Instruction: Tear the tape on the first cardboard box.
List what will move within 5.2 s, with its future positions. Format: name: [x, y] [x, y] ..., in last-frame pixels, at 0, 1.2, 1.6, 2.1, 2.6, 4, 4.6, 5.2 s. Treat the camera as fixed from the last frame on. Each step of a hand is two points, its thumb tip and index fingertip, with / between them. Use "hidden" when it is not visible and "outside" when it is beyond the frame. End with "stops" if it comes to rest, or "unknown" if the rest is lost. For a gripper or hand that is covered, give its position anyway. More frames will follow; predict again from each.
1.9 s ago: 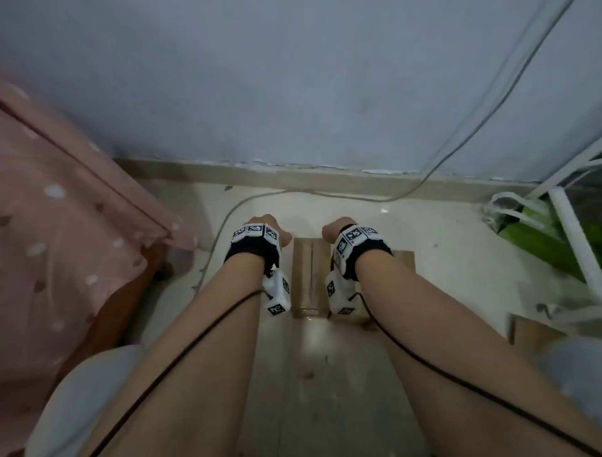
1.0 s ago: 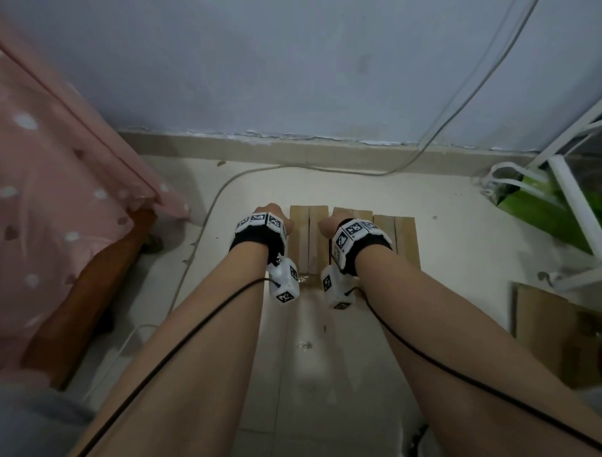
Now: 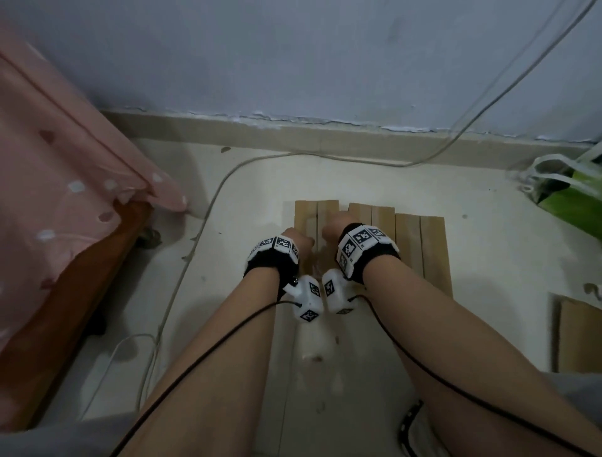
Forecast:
small brown cardboard box: [316, 237] [307, 293] [302, 277] [306, 276] stops
left hand: [308, 248]/[300, 255] [284, 293]/[289, 267] [290, 265]/[294, 230] [293, 276]/[283, 242] [297, 262]/[279, 247] stops
right hand: [331, 228]/[335, 233] [311, 264]/[319, 269] [313, 246]/[324, 262] [332, 255]/[339, 263] [311, 265]/[316, 245] [311, 264]/[319, 259] [305, 270]/[317, 258] [305, 270]/[318, 258]

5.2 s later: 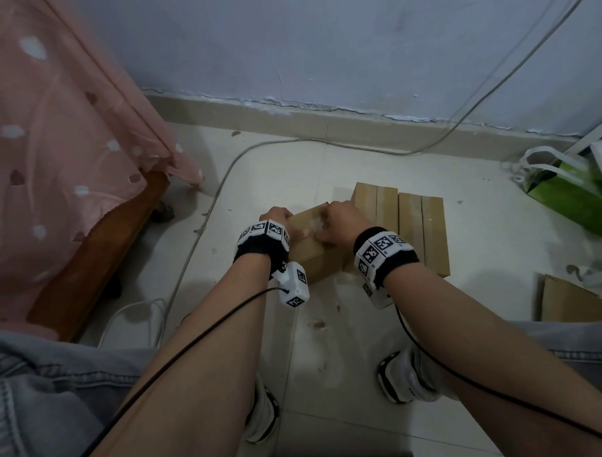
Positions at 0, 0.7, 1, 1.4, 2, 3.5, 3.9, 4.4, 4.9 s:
right hand: [314, 235]/[325, 226] [306, 233]/[325, 226] [306, 231]/[324, 224] [305, 232]/[325, 228] [311, 230]/[323, 226] [312, 225]/[325, 223] [312, 227]/[321, 224] [316, 222]/[323, 224] [310, 229]/[324, 227]

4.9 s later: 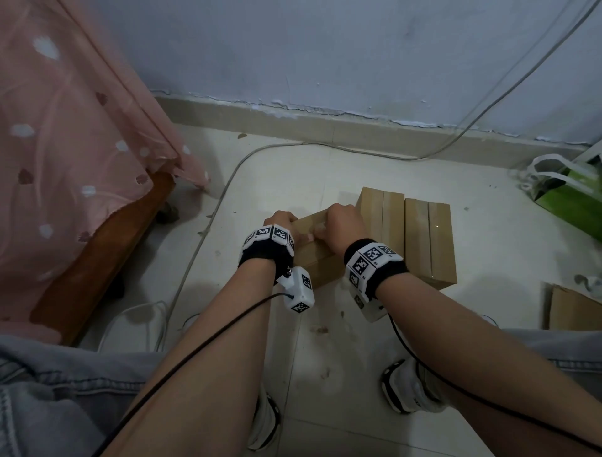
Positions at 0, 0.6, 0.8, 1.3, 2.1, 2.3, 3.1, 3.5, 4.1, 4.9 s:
right hand: [315, 234]/[330, 232] [325, 226]/[327, 227] [337, 215]/[333, 219] [324, 226]/[323, 227] [326, 221]/[328, 224] [330, 227]/[329, 228] [312, 234]/[322, 234] [327, 229]/[329, 227] [335, 222]/[336, 228] [328, 227]/[334, 234]

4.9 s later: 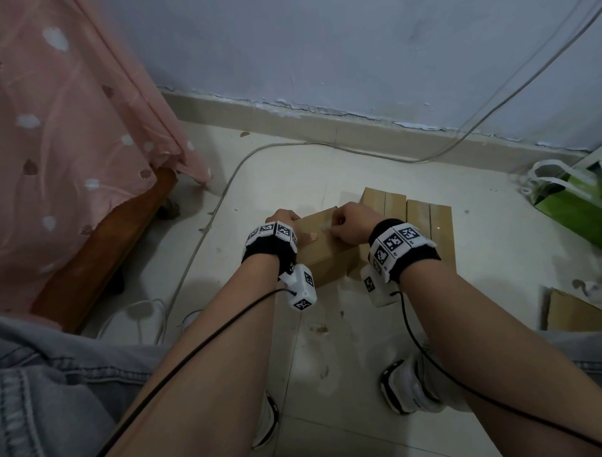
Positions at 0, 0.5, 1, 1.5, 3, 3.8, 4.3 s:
right hand: [331, 226]/[337, 233] [319, 230]/[326, 226] [330, 220]/[331, 221] [328, 200]/[341, 214] [332, 224]/[329, 223] [343, 220]/[343, 226] [338, 217]/[318, 203]

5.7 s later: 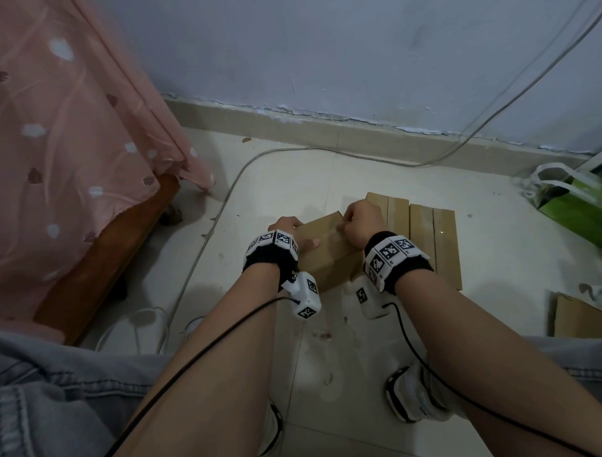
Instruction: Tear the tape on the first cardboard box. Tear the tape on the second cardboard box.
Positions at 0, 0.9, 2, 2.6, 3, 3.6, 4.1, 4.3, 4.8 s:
small brown cardboard box: [325, 253] [317, 259] [324, 259] [307, 258] [303, 258] [284, 261] [291, 256] [294, 254] [301, 250]
left hand: [318, 240]/[301, 227] [302, 250]/[305, 216] [296, 284]/[296, 227] [281, 284]/[278, 231] [277, 287]/[274, 234] [251, 286]/[242, 244] [259, 280]/[250, 236] [261, 279]/[254, 234] [269, 274]/[261, 228]
right hand: [342, 224]/[345, 226] [342, 226]/[342, 226] [330, 189]/[327, 211] [306, 249]/[312, 227] [332, 243]/[325, 241] [408, 210]/[403, 214] [347, 249]/[352, 244] [340, 259]/[345, 264] [331, 271]/[338, 275]

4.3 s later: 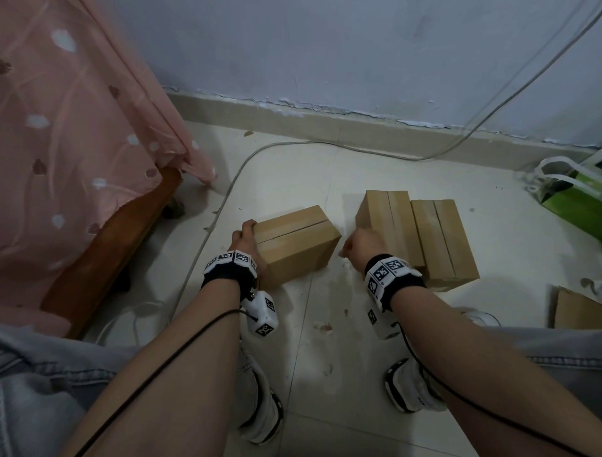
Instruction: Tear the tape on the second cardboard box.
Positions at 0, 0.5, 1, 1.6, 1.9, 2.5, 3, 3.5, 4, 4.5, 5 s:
small brown cardboard box: [294, 246] [302, 242] [304, 243] [308, 243] [308, 243] [308, 243] [308, 243] [308, 243] [298, 250] [300, 250] [294, 252]
left hand: [263, 271]/[255, 226] [270, 266]/[263, 220] [273, 275]/[266, 222] [314, 262]/[321, 251] [314, 264]/[312, 260] [304, 264]/[306, 256] [300, 259]/[302, 255] [262, 236]/[271, 227] [281, 286]/[260, 225] [280, 280]/[258, 236] [299, 245]/[276, 201]
right hand: [341, 252]/[346, 257] [332, 263]/[338, 268] [337, 274]/[337, 273] [312, 264]/[316, 263] [312, 263]/[319, 263] [321, 264]/[310, 263] [324, 277]/[326, 271] [335, 283]/[324, 289] [330, 237]/[327, 210] [335, 251]/[327, 227] [312, 219]/[304, 224]

